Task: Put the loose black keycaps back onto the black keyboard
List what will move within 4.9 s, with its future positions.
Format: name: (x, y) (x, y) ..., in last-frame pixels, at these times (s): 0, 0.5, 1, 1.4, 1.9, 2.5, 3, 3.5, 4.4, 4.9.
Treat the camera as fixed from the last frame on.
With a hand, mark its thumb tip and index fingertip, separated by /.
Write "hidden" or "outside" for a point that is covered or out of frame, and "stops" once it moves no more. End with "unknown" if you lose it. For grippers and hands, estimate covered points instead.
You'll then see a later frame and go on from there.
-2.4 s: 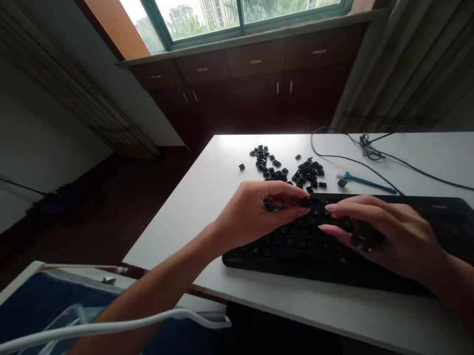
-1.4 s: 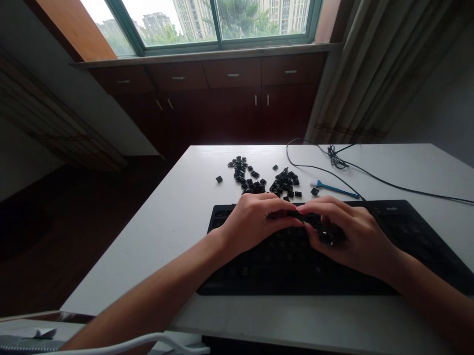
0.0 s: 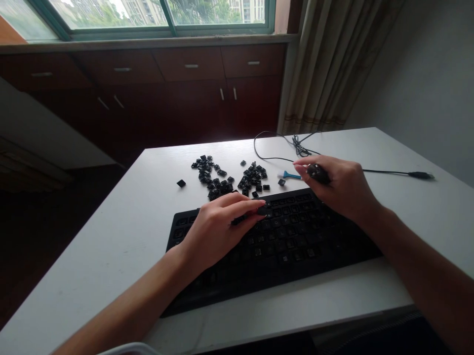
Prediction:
handful of black keycaps: (318, 174) (302, 203) (320, 172) (327, 164) (292, 212) (322, 190) (329, 212) (330, 212) (331, 187) (347, 183)
black keycap: (263, 209) (262, 210) (263, 209) (261, 209) (263, 210) (291, 194) (302, 213) (304, 215) hidden hidden
left hand: (259, 217)/(268, 206) (260, 218)/(266, 205) (260, 217)/(267, 205) (260, 217)/(266, 205) (259, 217)/(265, 204) (262, 221)/(272, 208) (262, 222)/(271, 216) stops
right hand: (301, 174)/(295, 165) (289, 205)/(275, 198) (299, 177)/(313, 139) (307, 169)/(309, 159) (274, 224)/(267, 206) (297, 203)/(291, 192) (313, 223)/(303, 213) (313, 226)/(303, 213) (293, 182)/(328, 216) (299, 182)/(330, 214)

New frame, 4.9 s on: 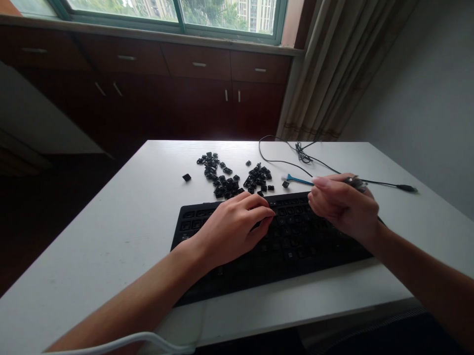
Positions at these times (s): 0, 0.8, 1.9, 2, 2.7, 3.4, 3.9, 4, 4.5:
handful of black keycaps: (355, 184) (315, 195) (313, 205) stops
left hand: (270, 219)/(277, 217) (270, 220)/(276, 217) (192, 178)/(192, 173) (192, 180)/(194, 176) (207, 180)/(209, 178) (211, 184)/(221, 180) (213, 184)/(222, 178) (213, 184)/(222, 178) (216, 184)/(219, 181)
right hand: (312, 182)/(338, 212) (303, 215)/(316, 204) (296, 211)/(303, 209) stops

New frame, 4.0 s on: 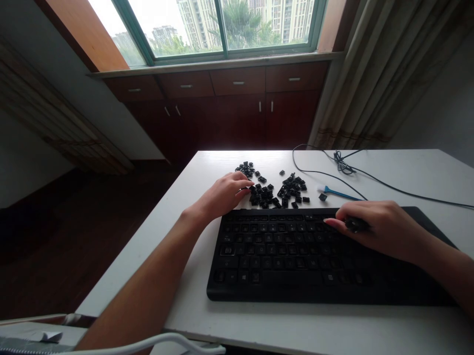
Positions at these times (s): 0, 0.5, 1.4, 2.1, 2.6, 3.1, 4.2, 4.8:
handful of black keycaps: (356, 225) (356, 224) (330, 214) (315, 205) (316, 213) (317, 215) (347, 196) (342, 199)
black keycap: hidden hidden (275, 189) hidden hidden hidden (289, 193) (290, 197)
black keycap: hidden (252, 188) (280, 180) (289, 195) (286, 202) (289, 204) (326, 188) (326, 195)
left hand: (250, 190)/(258, 185) (252, 191)/(255, 188) (272, 183)/(278, 184) (286, 193)/(290, 189) (281, 190)/(286, 185) (282, 191)/(287, 188) (285, 197)/(286, 189) (288, 200)/(288, 192)
right hand: (336, 227)/(345, 228) (334, 227)/(345, 227) (303, 214)/(301, 193) (289, 207)/(287, 189) (295, 212)/(285, 200) (296, 215)/(287, 200) (329, 198)/(317, 184) (328, 203)/(320, 194)

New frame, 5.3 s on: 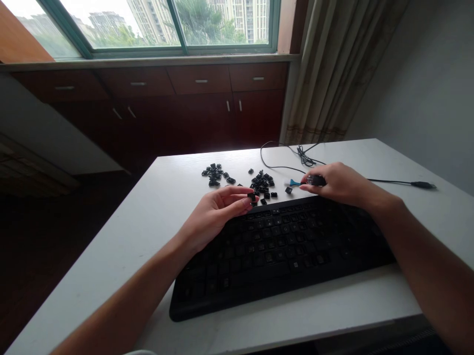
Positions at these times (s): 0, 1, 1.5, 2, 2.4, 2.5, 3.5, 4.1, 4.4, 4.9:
handful of black keycaps: (316, 180) (312, 182) (298, 195) (285, 222) (285, 225) (284, 225) (281, 243) (283, 242) (285, 244) (287, 240)
black keycap: (252, 197) (225, 182) (241, 197) (260, 216) (258, 218) (256, 219) (257, 238) (256, 236) stops
left hand: (251, 201)/(253, 192) (224, 178)/(226, 175) (242, 193)/(243, 190) (260, 218)/(259, 214) (259, 215)/(260, 214) (257, 212)/(259, 212) (248, 205)/(246, 210) stops
right hand: (303, 188)/(303, 185) (297, 188)/(299, 182) (286, 197)/(278, 188) (272, 223)/(258, 213) (279, 223)/(260, 219) (275, 224)/(261, 220) (268, 246)/(260, 247) (268, 243)/(264, 244) (270, 243)/(268, 245) (270, 242)/(268, 242)

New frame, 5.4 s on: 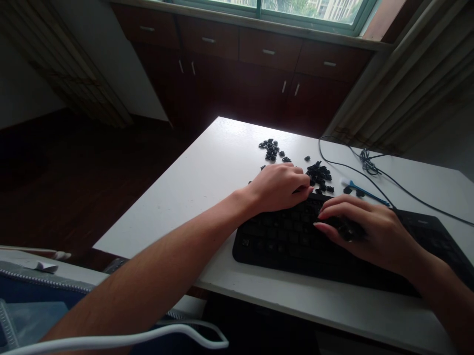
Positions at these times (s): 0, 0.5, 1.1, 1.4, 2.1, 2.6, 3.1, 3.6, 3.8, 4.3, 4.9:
handful of black keycaps: (348, 230) (419, 194) (385, 188) (343, 219) (337, 223) stops
left hand: (312, 188)/(304, 193) (304, 148)/(301, 161) (289, 131)/(290, 145) (283, 142)/(279, 145) (273, 158)/(273, 153) (274, 161)/(276, 150) (274, 162)/(274, 159) (275, 161)/(274, 159) (272, 154)/(274, 149) (275, 159)/(277, 155) (277, 163)/(275, 157)
right hand: (326, 230)/(327, 223) (359, 170)/(375, 219) (340, 179)/(355, 205) (324, 221)/(321, 215) stops

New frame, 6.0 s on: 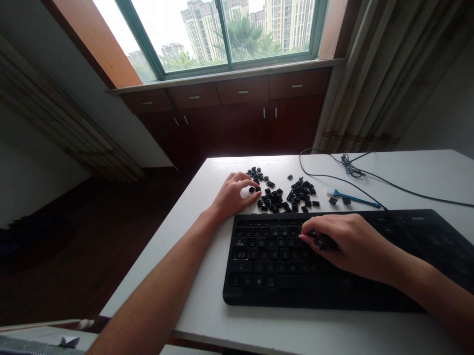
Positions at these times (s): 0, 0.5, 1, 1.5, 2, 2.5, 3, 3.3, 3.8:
handful of black keycaps: (323, 242) (324, 242) (325, 242) (326, 241) (377, 194) (346, 216) (336, 232) (340, 238) (327, 232)
black keycap: hidden hidden (267, 199) (270, 207) (286, 203) (302, 224) (304, 221) (301, 224) (302, 230)
left hand: (260, 195)/(260, 188) (261, 197)/(268, 186) (268, 205)/(274, 196) (269, 215)/(271, 203) (285, 211)/(286, 199) (301, 230)/(309, 224) (303, 229)/(303, 218) (307, 235)/(302, 215) (308, 236)/(297, 229)
right hand: (310, 240)/(305, 237) (309, 241)/(304, 237) (310, 241)/(305, 237) (312, 242)/(307, 237) (351, 186)/(347, 180) (337, 214)/(316, 200) (326, 231)/(303, 219) (321, 235)/(299, 222) (307, 239)/(302, 227)

